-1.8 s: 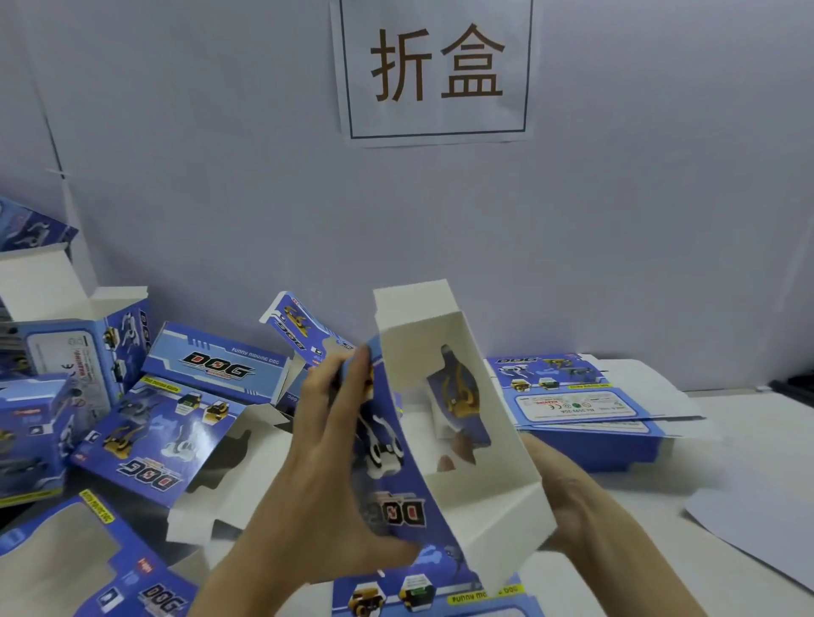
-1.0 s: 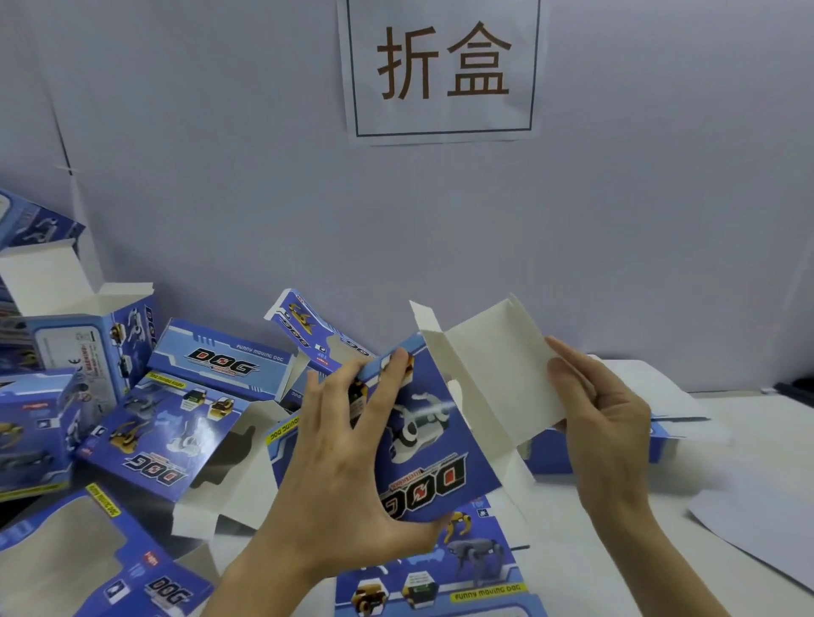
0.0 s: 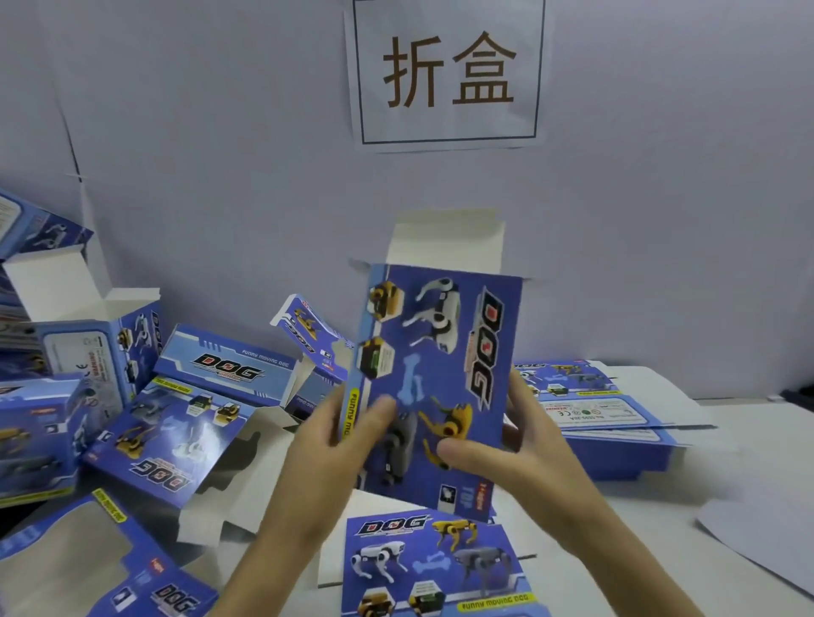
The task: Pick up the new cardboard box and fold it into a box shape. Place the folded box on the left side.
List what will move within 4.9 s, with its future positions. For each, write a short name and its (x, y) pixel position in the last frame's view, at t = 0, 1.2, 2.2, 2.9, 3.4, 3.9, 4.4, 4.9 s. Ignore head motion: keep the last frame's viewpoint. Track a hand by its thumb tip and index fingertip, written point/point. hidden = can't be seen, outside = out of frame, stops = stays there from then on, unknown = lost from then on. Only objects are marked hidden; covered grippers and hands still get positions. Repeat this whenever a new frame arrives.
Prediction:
blue DOG toy cardboard box: (430, 382) (319, 283) hidden hidden hidden hidden hidden hidden
blue DOG toy cardboard box: (435, 567) hidden (440, 574) (436, 354) (492, 373) (432, 392) (441, 399) (442, 397)
left hand: (395, 404)/(394, 380) (241, 305)/(271, 318) (419, 577)/(404, 511) (331, 346)/(327, 324) (431, 396)/(432, 350) (380, 432)/(369, 392) (368, 403)/(365, 388) (367, 401)/(363, 385)
right hand: (432, 457)/(473, 341) (470, 418)/(462, 350) (458, 559)/(471, 540) (489, 388)/(511, 341) (469, 410)/(459, 379) (501, 391)/(484, 392) (509, 386)/(498, 398) (513, 383)/(500, 385)

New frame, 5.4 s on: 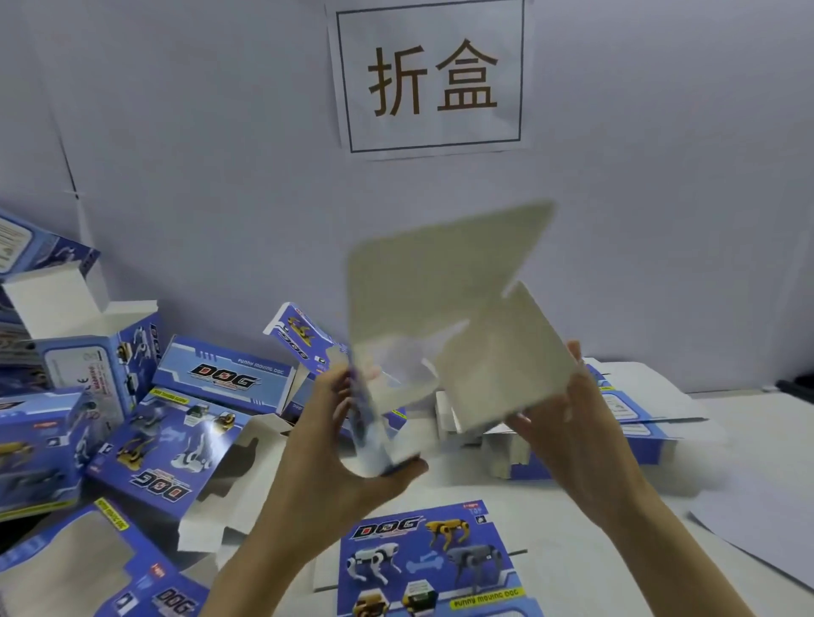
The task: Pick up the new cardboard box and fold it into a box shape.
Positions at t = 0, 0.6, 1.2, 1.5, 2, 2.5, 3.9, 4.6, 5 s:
blue DOG toy cardboard box: (445, 375) (439, 417) (475, 397) (452, 395) (415, 409) (420, 411) (437, 437) (405, 420) (402, 421)
left hand: (429, 473)/(381, 368) (416, 485)/(383, 384) (446, 425)/(403, 353) (402, 430)/(393, 350) (377, 408)/(370, 428) (367, 400)/(365, 400) (386, 483)/(383, 386) (416, 513)/(358, 341) (417, 515)/(356, 343)
right hand: (553, 347)/(502, 342) (498, 389)/(475, 370) (548, 375)/(565, 419) (504, 380)/(520, 421) (467, 404)/(477, 446) (463, 422)/(450, 415) (463, 437)/(448, 446) (527, 372)/(536, 340) (534, 369)/(544, 338)

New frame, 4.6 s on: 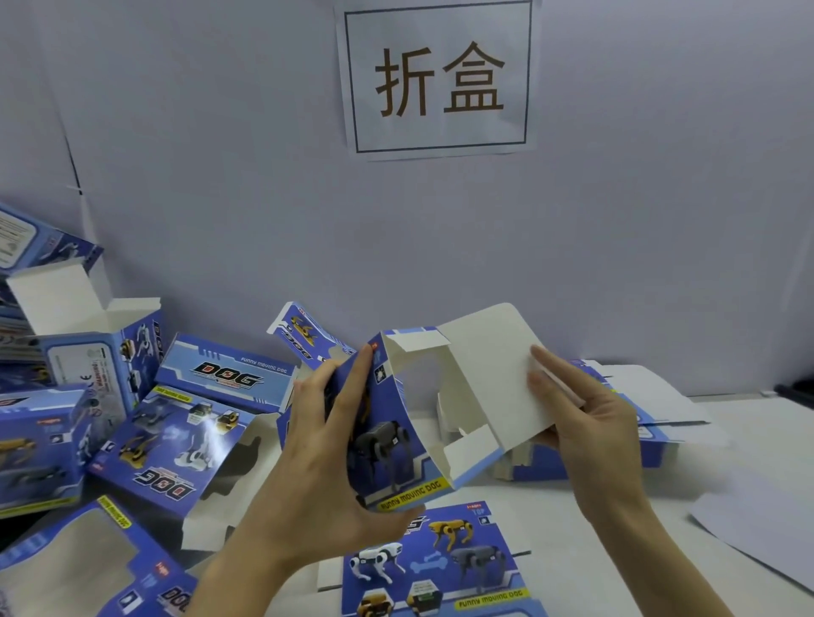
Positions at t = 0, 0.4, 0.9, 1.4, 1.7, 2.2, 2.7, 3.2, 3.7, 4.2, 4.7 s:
blue DOG toy cardboard box: (413, 420) (411, 421) (413, 421) (390, 427) (390, 422) (389, 426) (410, 420) (431, 339) (414, 376) (437, 395) (430, 424)
left hand: (425, 514)/(369, 341) (426, 515)/(367, 343) (432, 522)/(378, 353) (452, 487)/(392, 340) (459, 488)/(388, 331) (447, 494)/(384, 330) (460, 506)/(392, 335) (419, 412)/(396, 390) (396, 450)/(347, 363) (400, 464)/(362, 376) (386, 461)/(384, 367)
right hand: (534, 373)/(544, 343) (542, 370)/(552, 340) (565, 355)/(543, 345) (456, 393)/(450, 340) (467, 410)/(446, 336) (409, 467)/(425, 341) (429, 461)/(418, 356) (457, 393)/(543, 301) (510, 363)/(494, 333) (540, 361)/(520, 355) (505, 387)/(516, 436)

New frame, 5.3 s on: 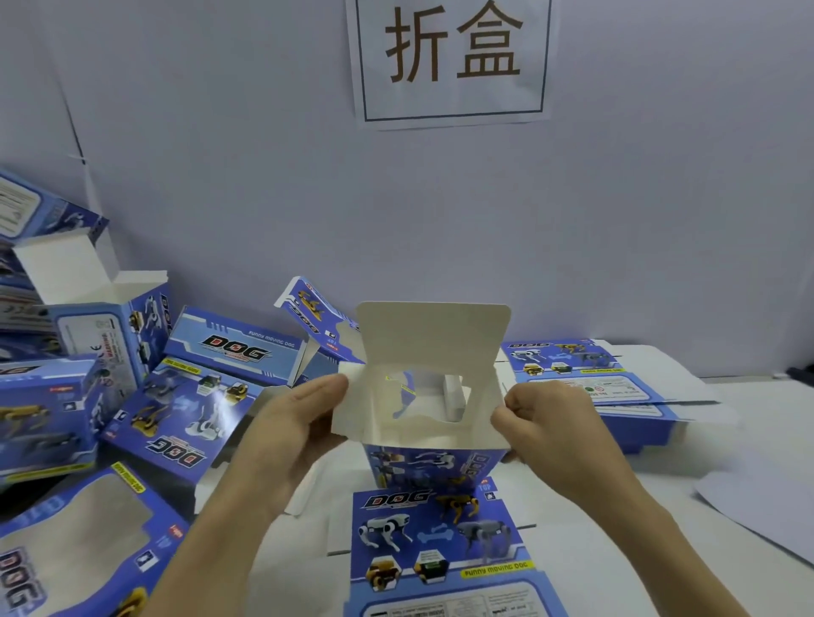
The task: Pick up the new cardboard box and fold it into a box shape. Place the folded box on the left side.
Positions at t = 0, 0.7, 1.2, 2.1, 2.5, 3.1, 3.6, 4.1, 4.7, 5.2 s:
blue DOG toy cardboard box: (430, 413) (439, 385) (417, 363) (451, 394) (452, 400) (397, 382) (406, 376) (421, 341) (26, 50) (238, 317)
blue DOG toy cardboard box: (443, 550) (443, 550) (443, 550) (443, 550) (443, 550) (443, 550) (443, 550) (443, 550) (443, 550) (431, 536)
left hand: (350, 383)/(359, 381) (416, 393)/(344, 318) (431, 433)/(341, 316) (450, 487)/(392, 340) (454, 495)/(405, 350) (416, 392)/(354, 334) (360, 378)/(368, 423) (373, 417)/(376, 388) (298, 270)/(286, 258) (424, 533)/(410, 498)
right hand: (495, 405)/(504, 435) (507, 401)/(503, 409) (521, 332)/(522, 346) (594, 325)/(598, 295) (610, 312)/(586, 305) (432, 447)/(460, 340) (432, 428)/(472, 338) (436, 406)/(481, 326) (433, 420)/(431, 365) (417, 506)/(409, 485)

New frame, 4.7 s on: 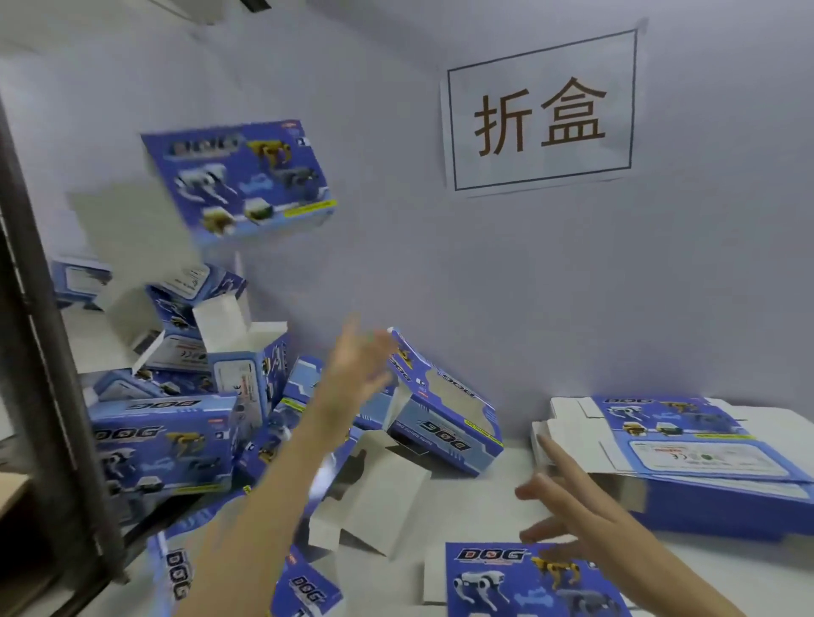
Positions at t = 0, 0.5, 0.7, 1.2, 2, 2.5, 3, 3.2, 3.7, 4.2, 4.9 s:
blue DOG toy cardboard box: (235, 184) (358, 373) stops
blue DOG toy cardboard box: (534, 583) (532, 602) (538, 604) (530, 408) (564, 451) (543, 452) (540, 450) (542, 432) (570, 432) (555, 434) (545, 439)
left hand: (408, 332)/(393, 319) (521, 599)/(503, 558) (516, 591)/(503, 534) (446, 378)/(455, 373) (512, 448)/(490, 388) (477, 443)/(459, 414) (475, 436)/(454, 407) (520, 470)/(444, 367) (532, 519)/(489, 407) (514, 488)/(479, 386) (493, 425)/(475, 390)
right hand: (535, 480)/(527, 422) (515, 567)/(504, 543) (531, 545)/(528, 511) (594, 435)/(624, 395) (569, 463)/(554, 446) (592, 441)/(594, 455) (597, 440)/(592, 446) (576, 449)/(571, 434) (699, 399)/(595, 394) (587, 433)/(579, 444) (591, 433)/(587, 471)

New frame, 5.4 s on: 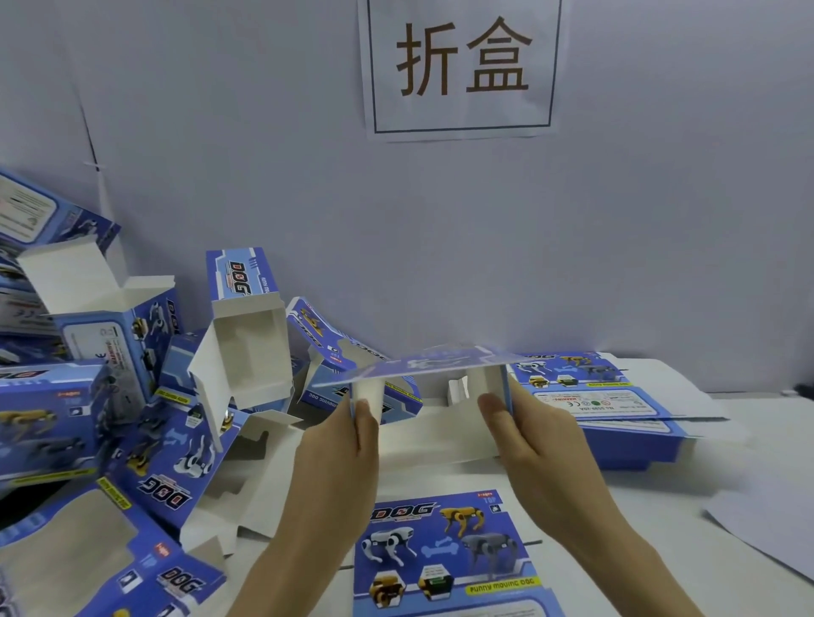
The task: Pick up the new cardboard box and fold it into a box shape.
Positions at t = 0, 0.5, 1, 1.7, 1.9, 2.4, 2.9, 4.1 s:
blue DOG toy cardboard box: (432, 407) (442, 377) (434, 399) (437, 406) (441, 407) (442, 414) (435, 409) (397, 399)
left hand: (359, 391)/(360, 443) (419, 402)/(361, 323) (444, 477)/(370, 322) (470, 499)/(404, 319) (478, 515)/(415, 329) (473, 517)/(417, 339) (480, 501)/(403, 335) (455, 458)/(363, 315)
right hand: (478, 390)/(473, 415) (473, 393)/(479, 362) (537, 338)/(517, 366) (551, 356)/(547, 331) (566, 348)/(580, 306) (642, 316)/(595, 287) (536, 347)/(528, 321) (416, 443)/(414, 355)

